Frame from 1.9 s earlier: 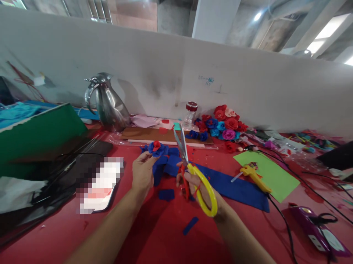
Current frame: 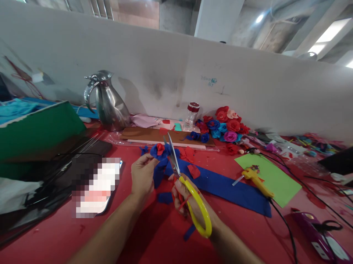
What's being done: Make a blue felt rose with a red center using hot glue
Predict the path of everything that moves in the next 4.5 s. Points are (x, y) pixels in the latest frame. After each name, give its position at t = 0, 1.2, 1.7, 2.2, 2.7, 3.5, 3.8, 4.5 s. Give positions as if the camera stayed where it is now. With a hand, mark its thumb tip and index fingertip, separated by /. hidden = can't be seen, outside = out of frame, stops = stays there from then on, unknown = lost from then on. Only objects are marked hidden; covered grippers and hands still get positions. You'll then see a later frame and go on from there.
blue felt rose with red center: (159, 151) (153, 149) (151, 148) (151, 146) (153, 149) (161, 153) (161, 161) (165, 156)
scissors with yellow and red handles: (182, 181) (181, 181) (181, 181) (187, 174) (180, 182) (184, 178) stops
left hand: (163, 156)/(158, 158) (158, 154)/(155, 150) (155, 153)/(151, 153) (156, 153)/(152, 151) (161, 155)/(153, 157) (170, 160)/(165, 160) (173, 161)/(168, 163) (173, 161)/(170, 162)
right hand: (174, 181)/(171, 185) (176, 180)/(174, 188) (176, 180)/(175, 190) (181, 174)/(179, 181) (173, 182)/(166, 185) (180, 175)/(172, 181) (181, 173)/(177, 187) (180, 173)/(176, 180)

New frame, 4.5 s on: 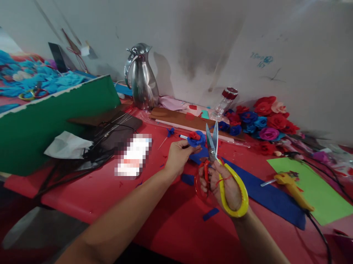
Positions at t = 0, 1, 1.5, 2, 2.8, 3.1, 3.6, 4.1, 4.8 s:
blue felt rose with red center: (196, 139) (194, 137) (192, 136) (187, 136) (191, 139) (192, 139) (191, 137) (193, 135) (195, 130)
scissors with yellow and red handles: (217, 162) (216, 165) (215, 167) (219, 166) (222, 167) (224, 167) (225, 165) (230, 159) (227, 159)
left hand: (205, 145)/(200, 146) (201, 143)/(196, 142) (196, 145)/(195, 142) (199, 139)/(195, 141) (200, 144)/(195, 148) (200, 144)/(196, 147) (200, 142)/(195, 145) (194, 140)/(194, 142) (194, 140)/(194, 141)
right hand: (213, 158)/(204, 164) (206, 164)/(197, 164) (207, 165)/(196, 163) (212, 166)/(196, 168) (212, 167)/(196, 165) (215, 166)/(197, 165) (218, 164)/(199, 165) (227, 158)/(206, 161) (224, 156)/(205, 161)

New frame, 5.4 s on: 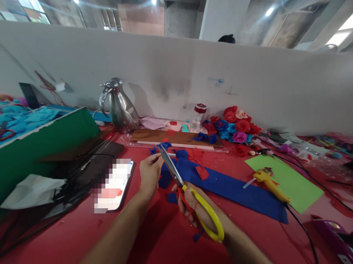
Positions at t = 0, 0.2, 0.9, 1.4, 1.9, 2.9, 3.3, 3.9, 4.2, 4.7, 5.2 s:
blue felt rose with red center: (168, 148) (167, 148) (170, 148) (170, 148) (169, 149) (187, 158) (188, 162) (183, 154) (185, 155) (182, 154) (182, 155)
scissors with yellow and red handles: (184, 188) (184, 187) (186, 185) (186, 185) (192, 181) (216, 160) (219, 162) stops
yellow hot glue gun: (266, 179) (266, 179) (266, 179) (266, 179) (266, 179) (266, 179) (266, 179) (266, 179) (267, 176) (274, 171) (264, 158)
light green paper sheet: (283, 182) (283, 182) (283, 182) (283, 182) (283, 182) (283, 182) (283, 182) (283, 182) (283, 182) (285, 175) (246, 151)
right hand: (186, 186)/(173, 194) (184, 185)/(173, 195) (186, 183)/(177, 192) (185, 182)/(178, 193) (191, 178)/(181, 184) (221, 163)/(215, 158) (192, 172)/(189, 171) (215, 167)/(210, 166) (269, 179)/(269, 174) (274, 178)/(282, 176) (250, 160)/(254, 166)

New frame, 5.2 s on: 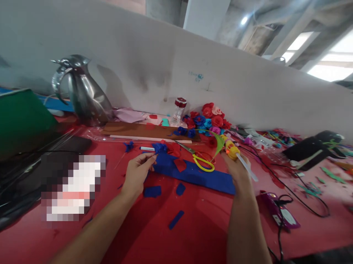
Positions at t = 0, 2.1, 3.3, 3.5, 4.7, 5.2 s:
blue felt rose with red center: (160, 149) (152, 142) (161, 147) stops
yellow hot glue gun: (232, 150) (217, 148) (179, 166) stops
light green paper sheet: (218, 144) (152, 143) stops
left hand: (158, 157)/(157, 160) (147, 152)/(147, 153) (156, 156)/(157, 159) stops
right hand: (221, 152)/(224, 157) (204, 151)/(202, 150) (172, 169)/(179, 176) (173, 168)/(179, 175) (173, 168)/(177, 174) (174, 170)/(180, 176)

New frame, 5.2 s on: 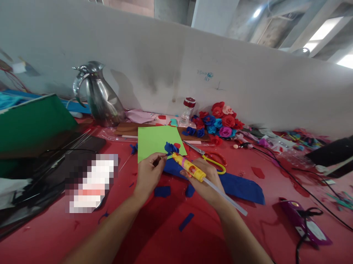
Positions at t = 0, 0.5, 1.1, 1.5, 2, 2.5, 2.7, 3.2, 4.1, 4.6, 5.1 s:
yellow hot glue gun: (190, 168) (191, 168) (191, 167) (192, 167) (190, 169) (189, 169) (191, 167) (188, 169) (189, 169) (189, 168) (206, 161)
right hand: (183, 170)/(189, 177) (184, 169)/(192, 178) (185, 168)/(191, 176) (185, 167)/(191, 176) (183, 170)/(189, 178) (186, 169)/(190, 178) (188, 167)/(191, 175) (185, 170)/(186, 175) (188, 170)/(187, 173) (189, 169)/(186, 172) (198, 159)/(201, 168)

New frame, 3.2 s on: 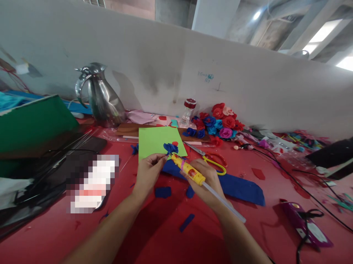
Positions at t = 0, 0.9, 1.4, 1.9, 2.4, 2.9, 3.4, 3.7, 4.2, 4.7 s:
blue felt rose with red center: (171, 148) (171, 148) (172, 148) (168, 150) (171, 162) (173, 153) (171, 147) (172, 148) (167, 144) (157, 141)
yellow hot glue gun: (189, 170) (190, 170) (190, 169) (206, 162) (239, 163) (238, 167) stops
blue felt petal piece: (163, 192) (163, 192) (163, 192) (163, 192) (163, 192) (163, 192) (163, 192) (163, 192) (180, 171) (163, 169)
left hand: (170, 158)/(169, 159) (169, 158)/(169, 159) (170, 158)/(170, 159) (169, 156)/(165, 158) (176, 163)/(170, 167) (175, 162)/(171, 160) (171, 160)/(166, 158) (172, 159)/(169, 158) (168, 156)/(164, 155) (160, 151)/(156, 152)
right hand: (185, 171)/(187, 176) (189, 171)/(188, 174) (190, 170)/(187, 172) (199, 160)/(202, 168) (238, 168)/(239, 168) (197, 160)/(192, 160) (175, 183)/(171, 183) (173, 190)/(170, 192) (183, 174)/(181, 169) (169, 177)/(161, 173)

